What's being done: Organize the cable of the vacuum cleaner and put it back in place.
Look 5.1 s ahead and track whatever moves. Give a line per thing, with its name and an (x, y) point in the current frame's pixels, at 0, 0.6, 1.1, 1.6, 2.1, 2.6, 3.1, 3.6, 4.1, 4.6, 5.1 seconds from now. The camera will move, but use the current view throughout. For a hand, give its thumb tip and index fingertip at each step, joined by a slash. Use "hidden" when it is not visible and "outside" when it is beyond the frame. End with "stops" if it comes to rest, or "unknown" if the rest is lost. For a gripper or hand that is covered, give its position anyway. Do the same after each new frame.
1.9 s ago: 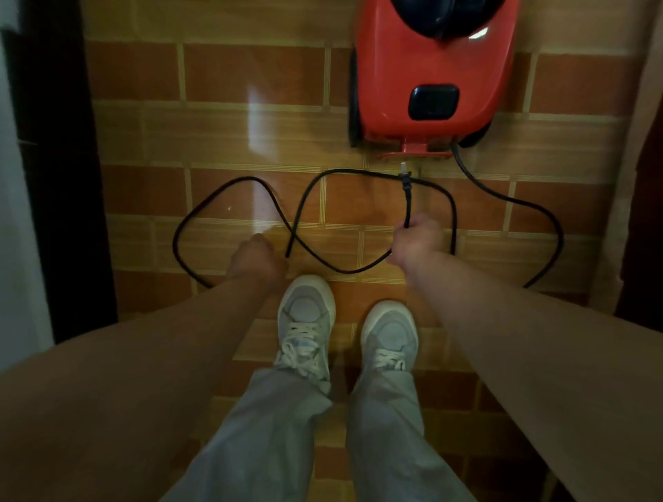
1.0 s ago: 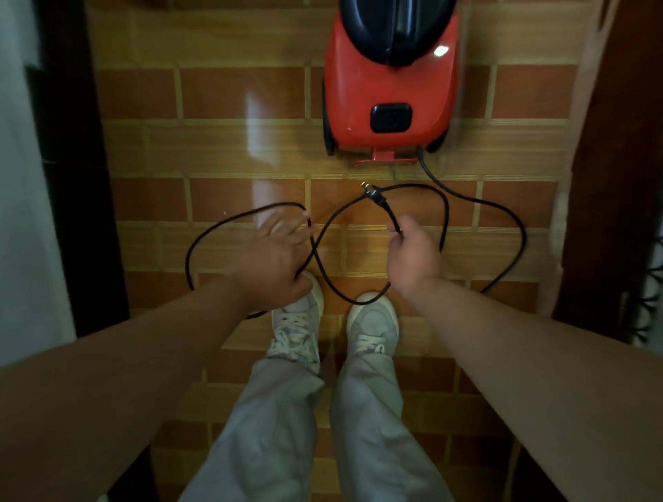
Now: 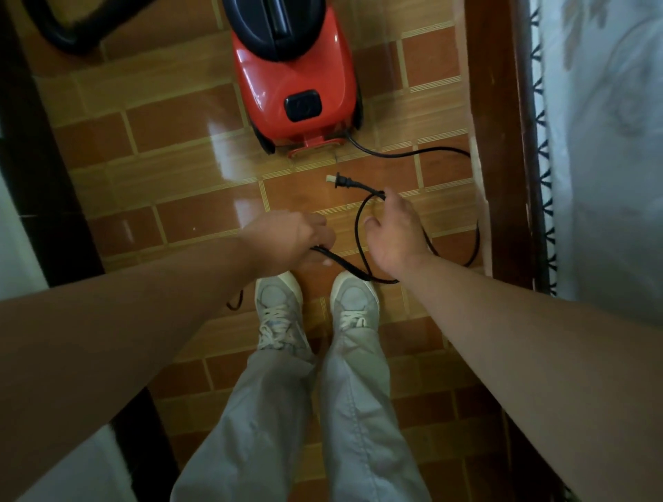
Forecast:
black power cord: (359, 254) (328, 205) (313, 226) (320, 221) (323, 223) (271, 210) (240, 221) (266, 240) (293, 244) (255, 219) (294, 220)
left hand: (333, 259)/(324, 250) (319, 204)/(299, 205) (286, 160)/(290, 186) (303, 148)/(307, 162) (341, 203)/(317, 199) (302, 192)/(298, 180) (272, 196)/(301, 205) (300, 230)/(298, 216) (326, 233)/(323, 220) (285, 207)/(265, 207) (327, 192)/(308, 198)
right hand: (369, 213)/(388, 184) (342, 220)/(361, 229) (332, 178)/(337, 193) (286, 241)/(301, 239) (289, 240)/(289, 234) (330, 308)/(352, 250) (316, 285)/(322, 285) (311, 266)/(307, 271) (299, 252)/(302, 253) (336, 238)/(351, 258) (296, 220)/(286, 237)

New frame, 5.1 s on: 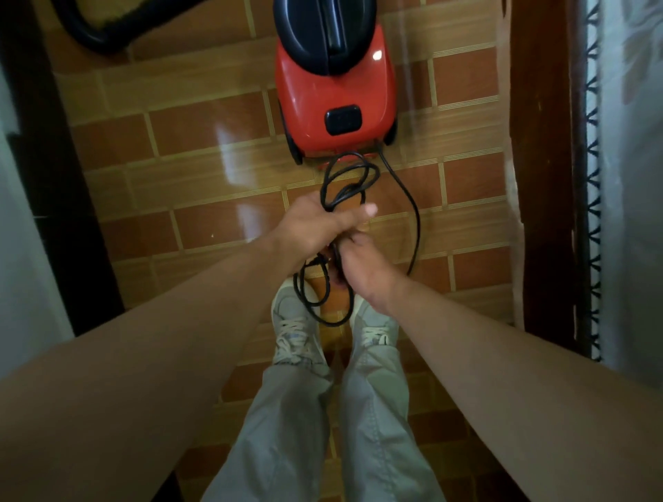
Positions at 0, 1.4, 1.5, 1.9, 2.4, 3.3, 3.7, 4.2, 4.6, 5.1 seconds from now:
red and black vacuum cleaner: (335, 77) (335, 77) (335, 77) (335, 77) (335, 77) (338, 83) (333, 85) (326, 89) stops
black power cord: (335, 236) (329, 210) (326, 204) (368, 173) (419, 132) outside outside outside outside outside
black vacuum wand with hose: (140, 20) (140, 20) (140, 20) (140, 20) (140, 20) (140, 20) (140, 20) (140, 20) outside outside
left hand: (372, 210)/(350, 214) (352, 186)/(337, 192) (348, 179)/(333, 186) (399, 145)/(380, 154) (471, 78)/(423, 132) outside (281, 12)/outside (276, 8)/outside outside outside
right hand: (335, 235)/(324, 253) (397, 259)/(391, 223) (400, 243)/(394, 210) (366, 225)/(336, 208) (382, 144)/(372, 150) outside outside outside outside outside

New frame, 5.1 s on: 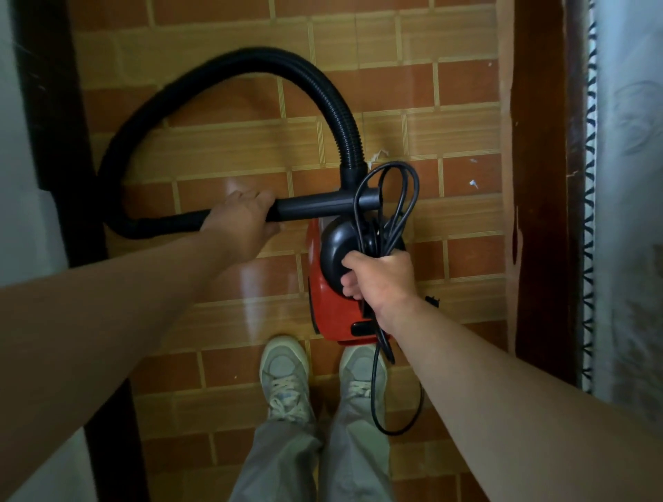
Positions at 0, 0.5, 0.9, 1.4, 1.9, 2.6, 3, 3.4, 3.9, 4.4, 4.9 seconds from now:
red and black vacuum cleaner: (356, 271) (358, 267) (376, 259) (593, 309) hidden hidden hidden hidden hidden hidden hidden
black power cord: (384, 264) (396, 259) (450, 247) hidden hidden hidden hidden hidden hidden hidden hidden
black vacuum wand with hose: (259, 212) (246, 217) (239, 209) hidden hidden hidden hidden hidden hidden hidden hidden
left hand: (282, 222)/(276, 207) (276, 228)/(266, 213) (271, 223)/(257, 201) unknown
right hand: (349, 262)/(346, 266) (356, 264)/(369, 271) (385, 254)/(416, 274) unknown

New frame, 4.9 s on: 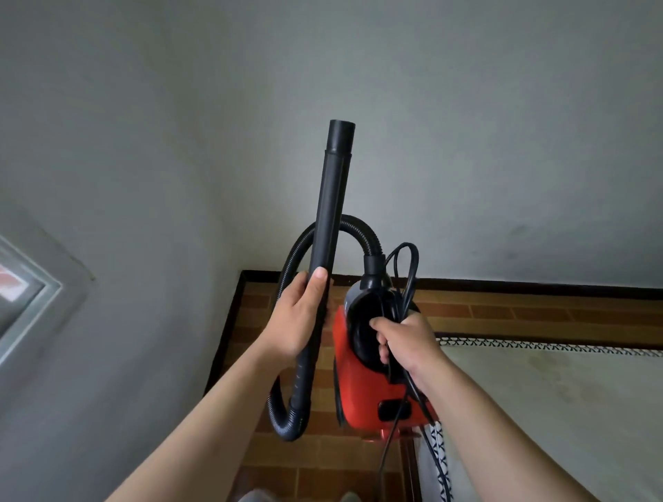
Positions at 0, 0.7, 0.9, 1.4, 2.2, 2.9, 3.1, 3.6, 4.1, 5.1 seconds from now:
red and black vacuum cleaner: (377, 357) (369, 255) (370, 243) (378, 242) (362, 271) (364, 289) stops
black power cord: (404, 329) (393, 241) (394, 232) (393, 235) (375, 272) (375, 289) (376, 289) (372, 292) stops
black vacuum wand with hose: (321, 269) (324, 192) (329, 181) (342, 185) (340, 240) (342, 268) (344, 270) (348, 272) (350, 278) (358, 283)
left hand: (324, 267)/(326, 294) (325, 187)/(333, 212) (329, 176)/(337, 202) (345, 181)/(348, 200) (341, 240)/(344, 251) (343, 269)/(348, 278) (345, 270)/(350, 279) (349, 271)/(352, 278) (352, 280)/(351, 282) (361, 286)/(356, 286)
right hand: (375, 323)/(380, 338) (373, 241)/(373, 241) (375, 232)/(375, 232) (375, 232)/(378, 234) (363, 272)/(364, 273) (365, 291)/(366, 286) (366, 290)/(367, 286) (361, 288)/(363, 288) stops

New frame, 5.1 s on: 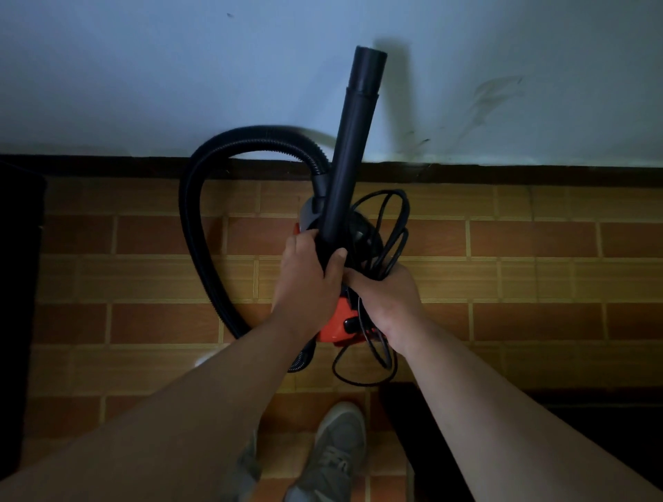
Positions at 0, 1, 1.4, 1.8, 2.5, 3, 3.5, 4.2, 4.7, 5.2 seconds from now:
red and black vacuum cleaner: (340, 269) (333, 274) (338, 278) (325, 297) (304, 265) (306, 273) (297, 284) (299, 276) (297, 287) (308, 291)
black power cord: (379, 277) (371, 275) (360, 274) (339, 283) (309, 251) (336, 272) (320, 301) (318, 290) (317, 293) (360, 302)
black vacuum wand with hose: (331, 228) (308, 239) (300, 242) (210, 272) (198, 245) (209, 249) (201, 233) (251, 240) (261, 244) (264, 243)
left hand: (340, 247)/(324, 235) (307, 258)/(294, 243) (300, 258)/(297, 245) (239, 268)/(226, 255) (220, 243)/(209, 237) (235, 255)/(214, 252) (210, 233)/(211, 243) (255, 251)/(248, 256) (257, 261)/(243, 256) (283, 278)/(273, 267)
right hand: (339, 263)/(345, 261) (327, 274)/(338, 262) (332, 283)/(333, 257) (321, 309)/(316, 290) (305, 274)/(294, 252) (309, 281)/(307, 261) (281, 290)/(296, 281) (284, 275)/(297, 263) (282, 281)/(287, 274) (338, 295)/(334, 296)

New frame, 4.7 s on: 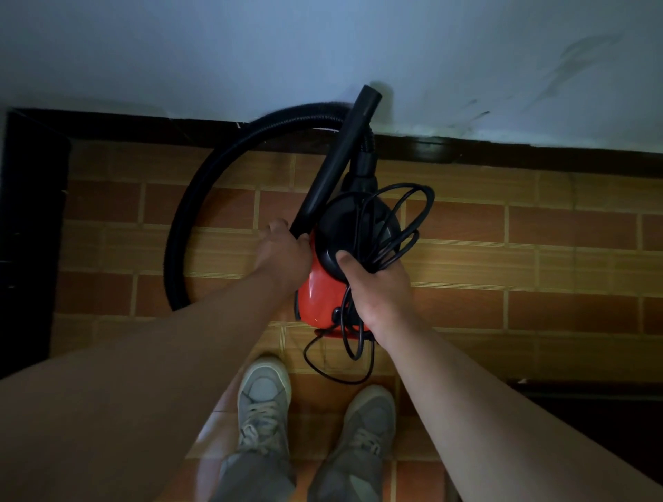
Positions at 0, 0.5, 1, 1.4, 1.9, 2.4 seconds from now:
black power cord: (378, 264) (419, 277) (466, 264) (439, 232) (432, 236) (487, 267)
left hand: (304, 232)/(287, 227) (342, 247)/(325, 237) (405, 280)/(389, 255) (455, 308)/(450, 273) (452, 291)/(450, 267) (454, 320)/(450, 255)
right hand: (341, 250)/(346, 242) (397, 268)/(390, 269) (457, 239)/(448, 248) (434, 206)/(435, 211) (443, 222)/(437, 220) (498, 275)/(487, 239)

